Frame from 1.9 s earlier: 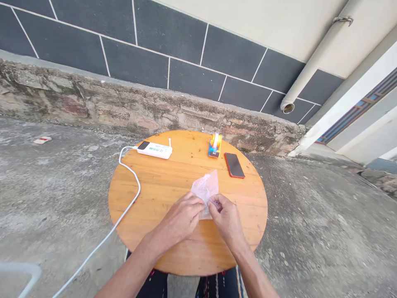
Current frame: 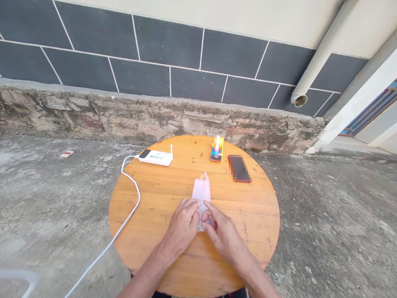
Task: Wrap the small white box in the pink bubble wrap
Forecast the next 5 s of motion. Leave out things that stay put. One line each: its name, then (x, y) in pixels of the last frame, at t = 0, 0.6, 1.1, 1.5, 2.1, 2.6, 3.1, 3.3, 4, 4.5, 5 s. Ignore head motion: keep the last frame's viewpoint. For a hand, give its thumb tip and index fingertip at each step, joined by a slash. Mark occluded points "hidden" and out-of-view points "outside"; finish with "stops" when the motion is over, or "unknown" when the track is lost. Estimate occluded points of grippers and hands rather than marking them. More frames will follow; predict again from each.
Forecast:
left hand: (196, 209)/(204, 213) (197, 223)/(201, 217) (199, 220)/(200, 222) (196, 223)/(202, 224) (194, 223)/(199, 209) (196, 225)/(206, 210) (195, 223)/(205, 210) (195, 221)/(206, 210) (195, 222)/(207, 212) (196, 224)/(208, 213) (197, 225)/(209, 215)
right hand: (208, 224)/(203, 203) (207, 220)/(197, 202) (213, 223)/(201, 199) (215, 195)/(203, 190) (206, 188)/(203, 196) (207, 191)/(199, 194) (208, 200)/(202, 199) (207, 200)/(201, 200) (213, 208)/(205, 201) (218, 210)/(211, 204) (209, 227)/(206, 207)

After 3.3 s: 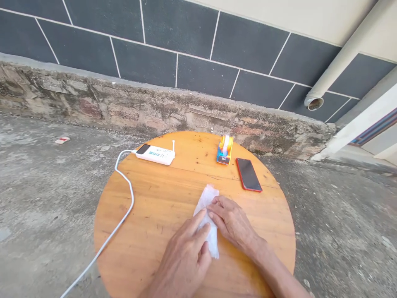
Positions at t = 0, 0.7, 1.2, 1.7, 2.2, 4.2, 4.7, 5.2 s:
pink bubble wrap sheet: (208, 219) (209, 219) (209, 219) (210, 220) (210, 222) (204, 239) (205, 238) (203, 231)
small white box with red logo: (207, 229) (208, 232) (208, 234) (208, 238) (209, 242) (205, 256) (205, 246) (203, 232)
left hand: (200, 242)/(213, 228) (199, 244)/(214, 230) (200, 245)/(215, 231) (201, 246)/(216, 234) (199, 247)/(214, 236) (192, 273)/(215, 239) (192, 265)/(205, 225) (196, 238)/(197, 215)
right hand: (213, 212)/(207, 210) (224, 228)/(213, 217) (229, 229)/(219, 220) (218, 254)/(214, 226) (219, 264)/(219, 228) (211, 272)/(203, 240) (211, 262)/(208, 249) (203, 245)/(210, 237)

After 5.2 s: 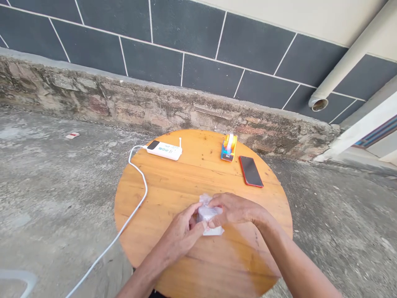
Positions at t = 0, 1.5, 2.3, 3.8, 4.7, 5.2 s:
left hand: (204, 222)/(204, 204) (206, 225)/(210, 214) (205, 225)/(209, 214) (208, 223)/(213, 211) (208, 224)/(211, 213) (208, 226)/(209, 208)
right hand: (210, 227)/(216, 222) (220, 203)/(216, 200) (211, 196)/(211, 200) (219, 207)/(217, 215) (227, 204)/(218, 205) (228, 204)/(216, 203)

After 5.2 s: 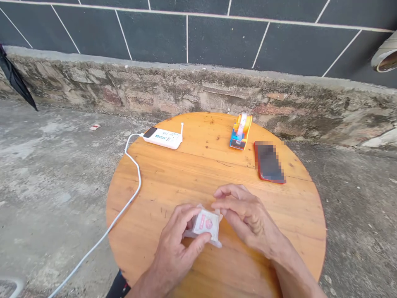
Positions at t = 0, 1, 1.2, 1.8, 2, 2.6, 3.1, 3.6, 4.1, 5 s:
pink bubble wrap sheet: (206, 225) (208, 209) (208, 208) (208, 210) (208, 209) (210, 208) (210, 208) (213, 211) stops
small white box with red logo: (206, 225) (208, 208) (208, 207) (209, 208) (209, 208) (210, 207) (210, 207) (213, 209) stops
left hand: (203, 232)/(203, 212) (206, 217)/(200, 184) (196, 217)/(194, 187) (196, 220)/(199, 188) (191, 220)/(195, 192) (194, 217)/(204, 195) (190, 219)/(204, 195) (192, 218)/(203, 195) (198, 217)/(208, 200) (196, 217)/(206, 198)
right hand: (229, 210)/(212, 207) (233, 186)/(224, 180) (229, 189)/(224, 185) (228, 206)/(220, 194) (223, 227)/(218, 191) (216, 223)/(210, 195) (219, 224)/(214, 192) (233, 224)/(228, 204) (229, 216)/(220, 213) (228, 214)/(222, 208)

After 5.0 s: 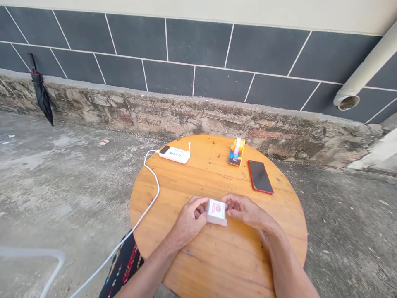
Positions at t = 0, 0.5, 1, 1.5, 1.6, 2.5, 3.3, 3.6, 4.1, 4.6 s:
pink bubble wrap sheet: (216, 212) (215, 212) (216, 213) (216, 214) (216, 215) (217, 215) (217, 215) (218, 216) (220, 216) (223, 216)
small white box with red logo: (216, 211) (217, 211) (216, 212) (216, 213) (216, 214) (217, 215) (217, 215) (218, 216) (218, 220) (217, 226)
left hand: (203, 216)/(211, 201) (196, 205)/(201, 198) (203, 213)/(212, 204) (201, 214)/(208, 201) (204, 217)/(210, 200) (208, 217)/(212, 203) (207, 219)/(213, 203) (207, 221)/(216, 205) (210, 226)/(217, 207) (213, 232)/(219, 209)
right hand: (228, 212)/(223, 208) (230, 201)/(231, 204) (224, 211)/(226, 212) (229, 210)/(227, 206) (228, 211)/(226, 208) (221, 211)/(220, 209) (225, 201)/(225, 206) (225, 198)/(226, 204) (233, 191)/(234, 196) (241, 186)/(240, 191)

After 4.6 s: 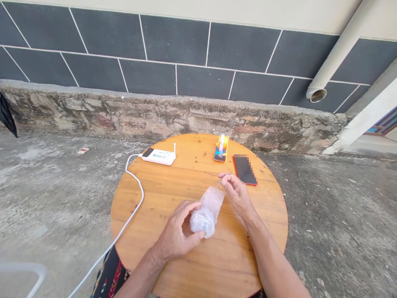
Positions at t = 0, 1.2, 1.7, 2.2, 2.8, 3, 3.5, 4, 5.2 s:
pink bubble wrap sheet: (207, 213) (200, 217) (202, 219) (205, 220) (208, 213) (207, 213) (202, 208) (202, 206) (197, 237)
left hand: (198, 229)/(203, 206) (190, 212)/(195, 211) (190, 211)/(195, 213) (198, 196)/(200, 191) (201, 195)/(194, 200) (197, 205)/(193, 206) (174, 198)/(176, 204) (174, 199)/(177, 203) (174, 199)/(178, 201)
right hand: (223, 180)/(223, 186) (210, 167)/(211, 174) (210, 187)/(210, 191) (219, 190)/(222, 198) (231, 194)/(234, 203) (232, 195)/(234, 204) (233, 193)/(233, 200) (240, 191)/(238, 194) (234, 266)/(230, 269)

